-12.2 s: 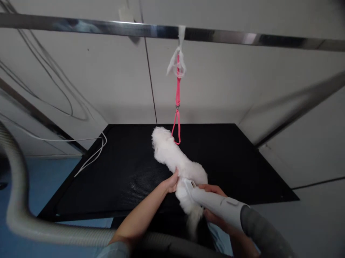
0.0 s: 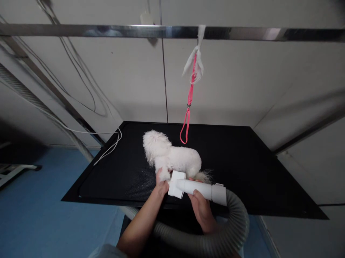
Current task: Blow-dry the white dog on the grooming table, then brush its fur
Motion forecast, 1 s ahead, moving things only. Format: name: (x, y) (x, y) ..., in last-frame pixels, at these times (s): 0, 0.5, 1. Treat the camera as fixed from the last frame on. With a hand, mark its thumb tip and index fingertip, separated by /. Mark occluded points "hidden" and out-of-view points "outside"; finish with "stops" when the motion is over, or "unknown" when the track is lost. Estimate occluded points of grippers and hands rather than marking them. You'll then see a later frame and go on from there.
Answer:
white dryer brush nozzle with grey hose: (196, 189) (201, 196) (202, 197)
right hand: (195, 189)/(197, 182) (200, 197)/(201, 190) (193, 197)/(200, 187)

